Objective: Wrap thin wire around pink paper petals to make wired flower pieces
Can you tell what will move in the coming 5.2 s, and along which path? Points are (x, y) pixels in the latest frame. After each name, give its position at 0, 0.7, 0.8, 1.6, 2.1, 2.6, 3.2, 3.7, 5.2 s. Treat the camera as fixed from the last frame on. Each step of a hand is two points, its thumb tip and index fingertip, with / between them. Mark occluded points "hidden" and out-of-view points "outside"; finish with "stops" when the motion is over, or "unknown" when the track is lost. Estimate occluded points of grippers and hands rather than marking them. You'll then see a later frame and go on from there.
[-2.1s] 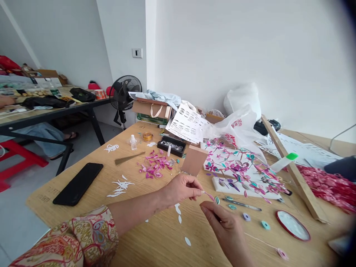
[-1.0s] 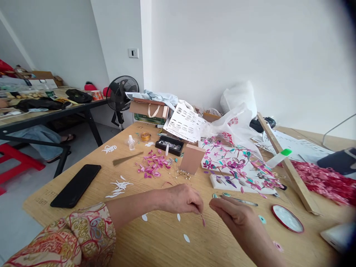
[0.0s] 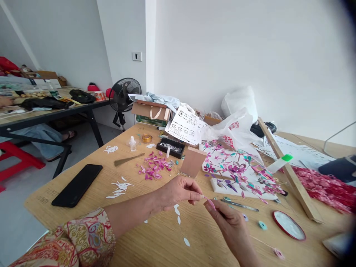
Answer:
pink petal strip on thin wire: (210, 202) (211, 210) (209, 199) (210, 199) (209, 222) (206, 197) (210, 200) (210, 223) (206, 206)
left hand: (205, 198)/(202, 197) (208, 205)/(204, 204) (205, 196)/(201, 196) (206, 196)/(202, 197) (205, 217)/(207, 221) (201, 195)/(201, 197) (206, 197)/(201, 197) (206, 217)/(206, 218) (204, 203)/(205, 208)
right hand: (207, 204)/(205, 211) (210, 203)/(208, 210) (204, 205)/(202, 213) (205, 207)/(204, 215) (215, 206)/(214, 214) (201, 216)/(197, 220) (205, 206)/(205, 215) (215, 206)/(213, 213) (211, 213)/(207, 218)

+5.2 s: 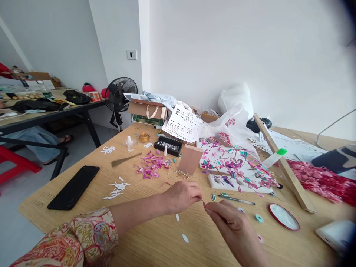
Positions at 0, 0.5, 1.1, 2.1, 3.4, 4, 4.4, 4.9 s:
pink petal strip on thin wire: (203, 202) (205, 193) (206, 209) (205, 194) (204, 194) (202, 206) (204, 200) (189, 186)
thin pale pink thread: hidden (199, 198) hidden (197, 198) (200, 200) (202, 201) stops
left hand: (201, 199)/(202, 204) (201, 190)/(199, 191) (201, 204)/(199, 204) (200, 192)/(198, 194) (198, 190)/(201, 193) (200, 202)/(201, 207) (201, 197)/(198, 196) (187, 184)/(185, 184)
right hand: (208, 209)/(204, 215) (200, 206)/(200, 215) (207, 199)/(206, 207) (199, 206)/(197, 215) (206, 210)/(199, 209) (206, 217)/(202, 217) (203, 204)/(201, 210) (219, 217)/(216, 221)

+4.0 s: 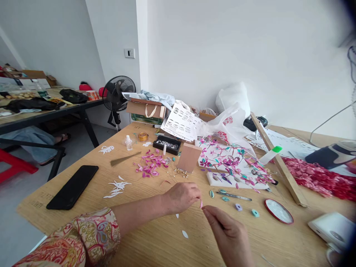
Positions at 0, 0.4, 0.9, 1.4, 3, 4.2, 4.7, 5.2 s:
pink petal strip on thin wire: (201, 202) (203, 196) (188, 183) (157, 152) hidden (204, 175) (203, 179) (202, 173)
thin pale pink thread: (201, 198) (202, 198) (203, 199) (192, 183) (166, 178) (195, 212) (207, 206) (206, 205)
left hand: (199, 198)/(200, 203) (200, 193)/(197, 193) (186, 181)/(184, 182) (155, 154)/(156, 150) unknown
right hand: (205, 213)/(201, 213) (202, 200)/(200, 207) (217, 212)/(214, 216) (229, 214)/(228, 221) (245, 223)/(243, 229) (224, 207)/(222, 192) (212, 188)/(205, 190) (217, 202)/(212, 195)

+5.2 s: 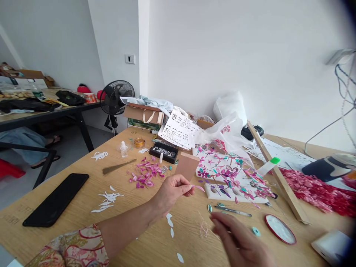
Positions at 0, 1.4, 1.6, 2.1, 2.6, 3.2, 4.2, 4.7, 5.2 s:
pink petal strip on thin wire: (199, 188) (203, 202) (200, 212) (204, 206) (212, 225) (212, 239) (205, 210) (213, 226) (209, 240)
thin pale pink thread: (204, 227) (195, 208) (195, 209) (195, 211) hidden hidden (196, 217) stops
left hand: (196, 185)/(192, 188) (198, 200)/(195, 202) (196, 207)/(197, 214) (199, 205)/(196, 206) (207, 218)/(203, 219) (205, 230)/(204, 231) (199, 207)/(198, 209) (205, 218)/(201, 218) (202, 232)/(202, 234)
right hand: (215, 223)/(211, 214) (196, 219)/(192, 221) (202, 227)/(196, 230) (195, 224)/(190, 224) (210, 214)/(205, 219) (212, 218)/(208, 223) (197, 230)/(192, 234) (204, 217)/(201, 225) (215, 223)/(212, 231)

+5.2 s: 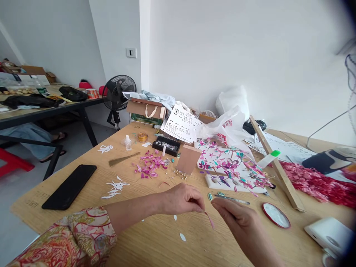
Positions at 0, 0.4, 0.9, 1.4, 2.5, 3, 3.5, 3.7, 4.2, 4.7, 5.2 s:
pink petal strip on thin wire: (210, 220) (207, 197) (213, 207) (213, 224) (206, 196) (207, 180) (207, 195) (206, 181) (211, 195) (204, 178) (203, 178)
left hand: (204, 214)/(204, 215) (202, 195)/(200, 196) (207, 202)/(203, 202) (206, 215)/(207, 219) (199, 192)/(199, 195) (201, 177)/(198, 178) (201, 189)/(201, 191) (199, 177)/(196, 178) (204, 189)/(203, 190) (200, 175)/(195, 177) (198, 175)/(195, 178)
right hand: (215, 206)/(213, 214) (199, 214)/(194, 215) (207, 203)/(203, 209) (215, 208)/(211, 212) (196, 210)/(191, 214) (202, 184)/(200, 192) (208, 180)/(205, 186) (200, 183)/(196, 188) (205, 184)/(204, 193) (198, 182)/(195, 184) (195, 183)/(194, 180)

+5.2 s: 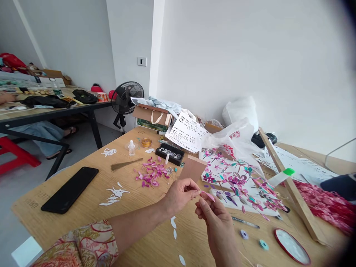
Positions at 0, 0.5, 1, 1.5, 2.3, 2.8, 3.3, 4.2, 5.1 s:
pink petal strip on thin wire: (208, 195) (212, 203) (202, 203) (208, 206) (205, 211) (209, 219) (210, 240) (208, 219) (206, 218)
thin pale pink thread: hidden hidden (198, 206) (199, 209) (197, 214) (201, 216) (205, 218) hidden (199, 222)
left hand: (203, 191)/(200, 194) (203, 200)/(203, 201) (196, 200)/(197, 204) (202, 203)/(199, 203) (198, 206)/(197, 208) (203, 213)/(199, 211) (202, 229)/(201, 228) (201, 213)/(197, 213) (199, 212)/(199, 218)
right hand: (199, 200)/(198, 195) (206, 201)/(206, 201) (197, 210)/(195, 214) (200, 217)/(197, 221) (201, 230)/(196, 231) (198, 220)/(194, 224) (212, 215)/(208, 219) (196, 222)/(192, 225) (202, 237)/(196, 240)

